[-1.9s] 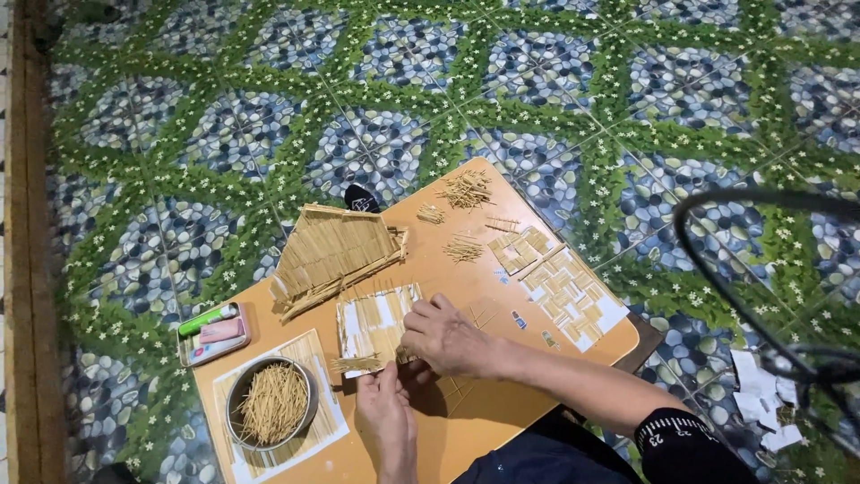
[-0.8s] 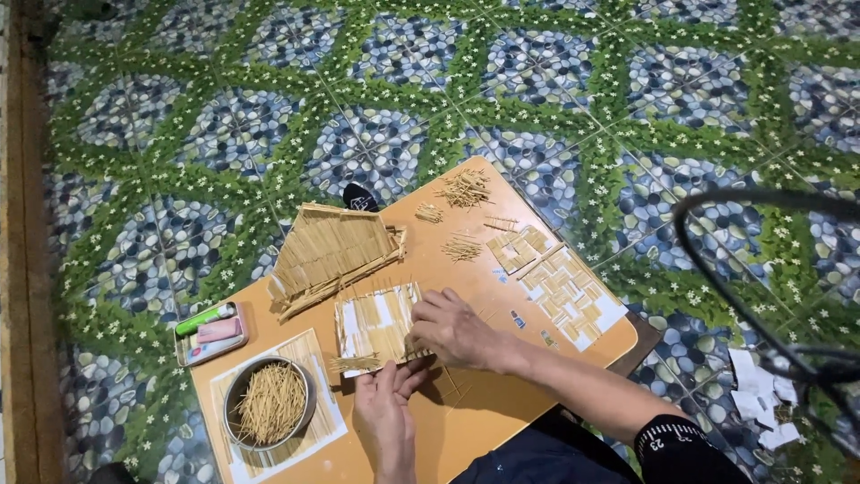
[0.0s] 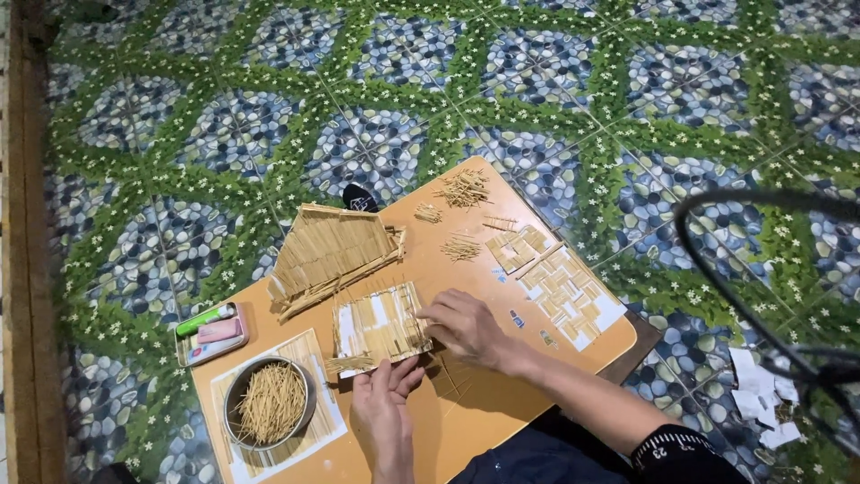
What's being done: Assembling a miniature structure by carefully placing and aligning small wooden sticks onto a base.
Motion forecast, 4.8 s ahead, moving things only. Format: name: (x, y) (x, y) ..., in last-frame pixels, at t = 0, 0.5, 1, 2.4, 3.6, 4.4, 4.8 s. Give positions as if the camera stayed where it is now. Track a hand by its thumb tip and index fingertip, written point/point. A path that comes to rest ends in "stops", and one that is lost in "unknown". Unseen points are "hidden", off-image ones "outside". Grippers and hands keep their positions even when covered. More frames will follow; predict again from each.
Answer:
thin wooden stick: hidden hidden hidden hidden (441, 343) (425, 333) hidden
left hand: (381, 363)/(383, 370) (385, 375)/(373, 365) (387, 391)/(389, 381) (476, 402)/(462, 371) (413, 384)/(403, 364) (403, 376)/(388, 353) (402, 369)/(395, 357)
right hand: (426, 328)/(423, 319) (455, 368)/(461, 368) (482, 360)/(485, 358) (501, 350)/(502, 348) (457, 349)/(453, 342) (435, 323)/(436, 327) (421, 321)/(422, 328)

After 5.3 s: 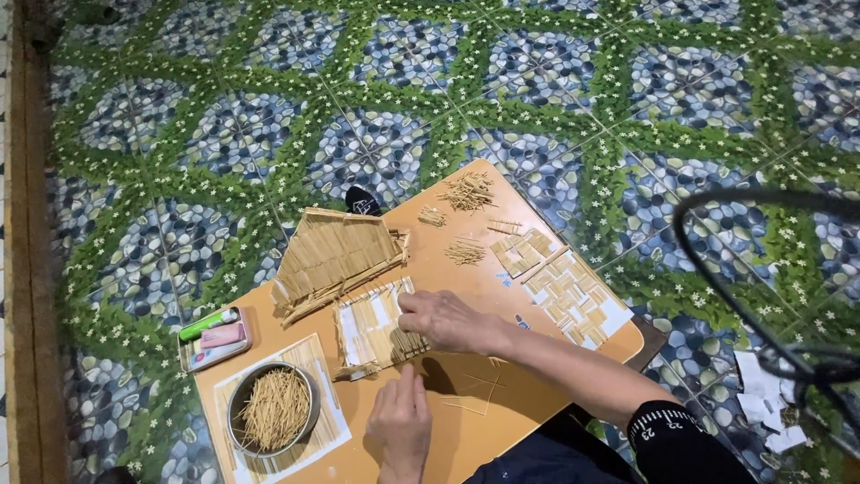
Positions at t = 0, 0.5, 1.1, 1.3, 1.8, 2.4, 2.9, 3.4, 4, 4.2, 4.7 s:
left hand: (413, 380)/(408, 366) (419, 394)/(415, 394) (413, 393)/(415, 389) (416, 388)/(415, 383) (406, 376)/(390, 353) (409, 379)/(397, 356) (409, 381)/(396, 358) (411, 379)/(398, 355) (412, 381)/(396, 356) (409, 386)/(396, 361) (408, 386)/(406, 373)
right hand: (419, 318)/(422, 327) (420, 336)/(423, 337) (424, 338)/(428, 342) (423, 341)/(403, 331) (428, 338)/(412, 317) (433, 339)/(417, 326) (429, 341)/(431, 339) (434, 337)/(433, 339) (436, 338)/(431, 340) (451, 341)/(449, 343) (480, 374)/(481, 375)

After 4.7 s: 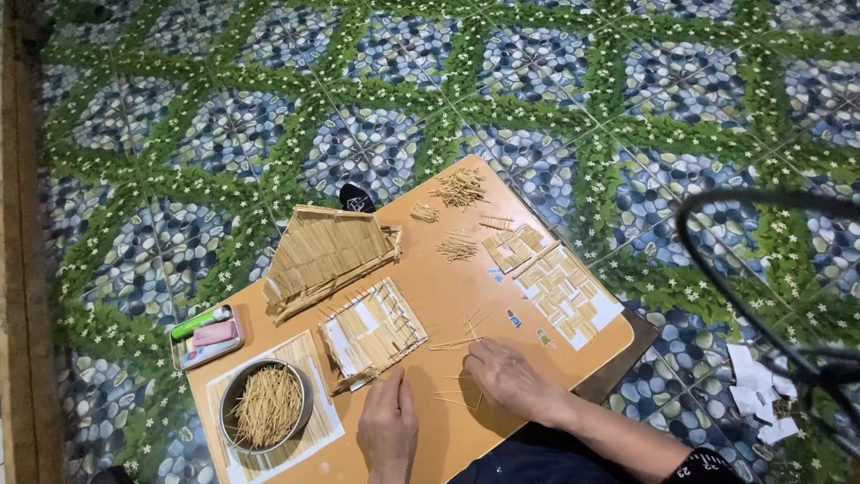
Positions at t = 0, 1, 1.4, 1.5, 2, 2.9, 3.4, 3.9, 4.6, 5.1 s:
thin wooden stick: hidden (440, 390) (455, 391) (458, 391) (478, 392) (425, 344) (411, 351) (407, 353) (411, 345) (414, 342)
left hand: (402, 384)/(400, 370) (429, 394)/(436, 391) (449, 453)/(442, 424) (459, 458)/(449, 419) (488, 413)/(463, 364) (399, 382)/(384, 355) (402, 374)/(388, 343) (402, 378)/(391, 345) (408, 373)/(398, 353) (410, 372)/(398, 350)
right hand: (474, 370)/(476, 372) (457, 395)/(449, 390) (499, 418)/(497, 417) (498, 424)/(500, 423) (491, 388)/(493, 383) (442, 347)/(444, 345) (429, 352)/(432, 355) (424, 350)/(431, 356) (425, 341)/(423, 334) (431, 333)/(433, 332)

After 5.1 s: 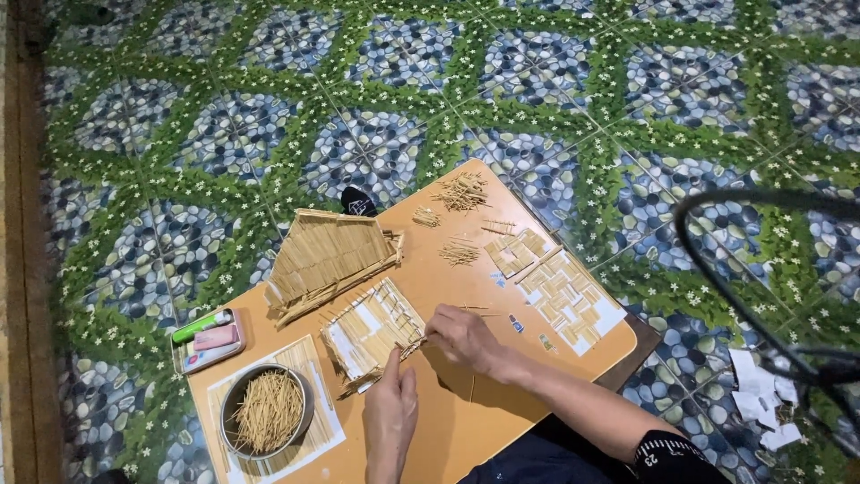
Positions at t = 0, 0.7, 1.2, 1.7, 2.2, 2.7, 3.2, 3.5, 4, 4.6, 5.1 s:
right hand: (430, 336)/(432, 335) (427, 330)/(428, 331) (426, 326)/(430, 327) (424, 330)/(425, 328) (421, 327)/(423, 324) (419, 324)/(423, 321) (421, 322)/(423, 321) (423, 322)/(425, 319) (430, 324)/(431, 326) stops

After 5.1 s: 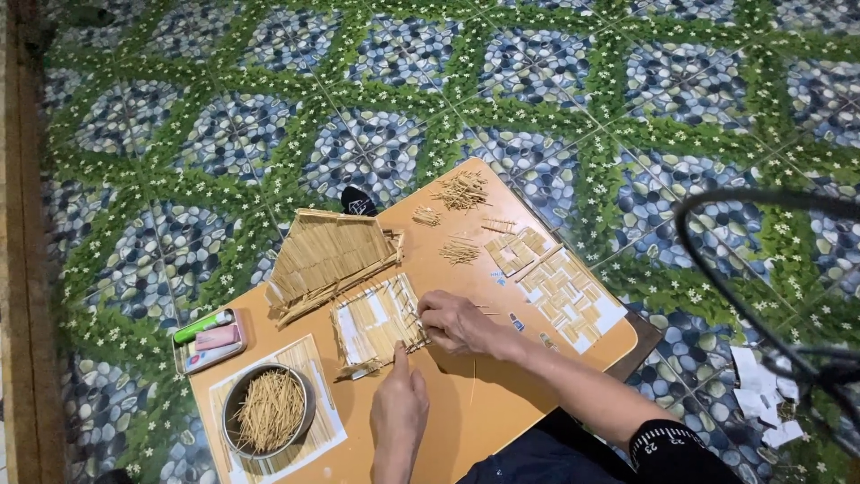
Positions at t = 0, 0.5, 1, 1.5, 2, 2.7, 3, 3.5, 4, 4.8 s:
left hand: (413, 378)/(399, 348) (410, 381)/(394, 350) (410, 380)/(401, 351) (408, 381)/(404, 356) (411, 379)/(398, 352) (410, 382)/(399, 350) (409, 382)/(401, 353) (410, 372)/(401, 347) (407, 362)/(398, 346) (402, 365)/(397, 346)
right hand: (431, 328)/(434, 331) (429, 329)/(428, 328) (433, 328)/(423, 321) (400, 344)/(402, 348) (412, 338)/(407, 338) (410, 343)/(410, 340) (405, 347)/(407, 344) (419, 334)/(419, 331) (431, 331)/(434, 329) (429, 332)/(433, 330)

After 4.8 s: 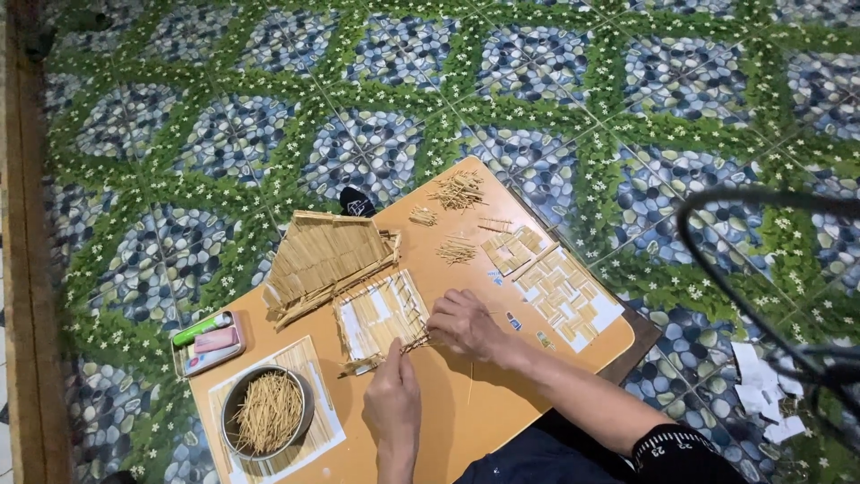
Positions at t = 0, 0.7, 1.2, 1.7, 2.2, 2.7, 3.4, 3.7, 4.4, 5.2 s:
left hand: (402, 364)/(397, 345) (406, 360)/(402, 347) (406, 355)/(402, 341) (401, 355)/(398, 344) (399, 363)/(393, 346) (403, 355)/(400, 345) (399, 361)/(393, 349) (386, 376)/(385, 363) (384, 357)/(410, 350) (382, 363)/(396, 365)

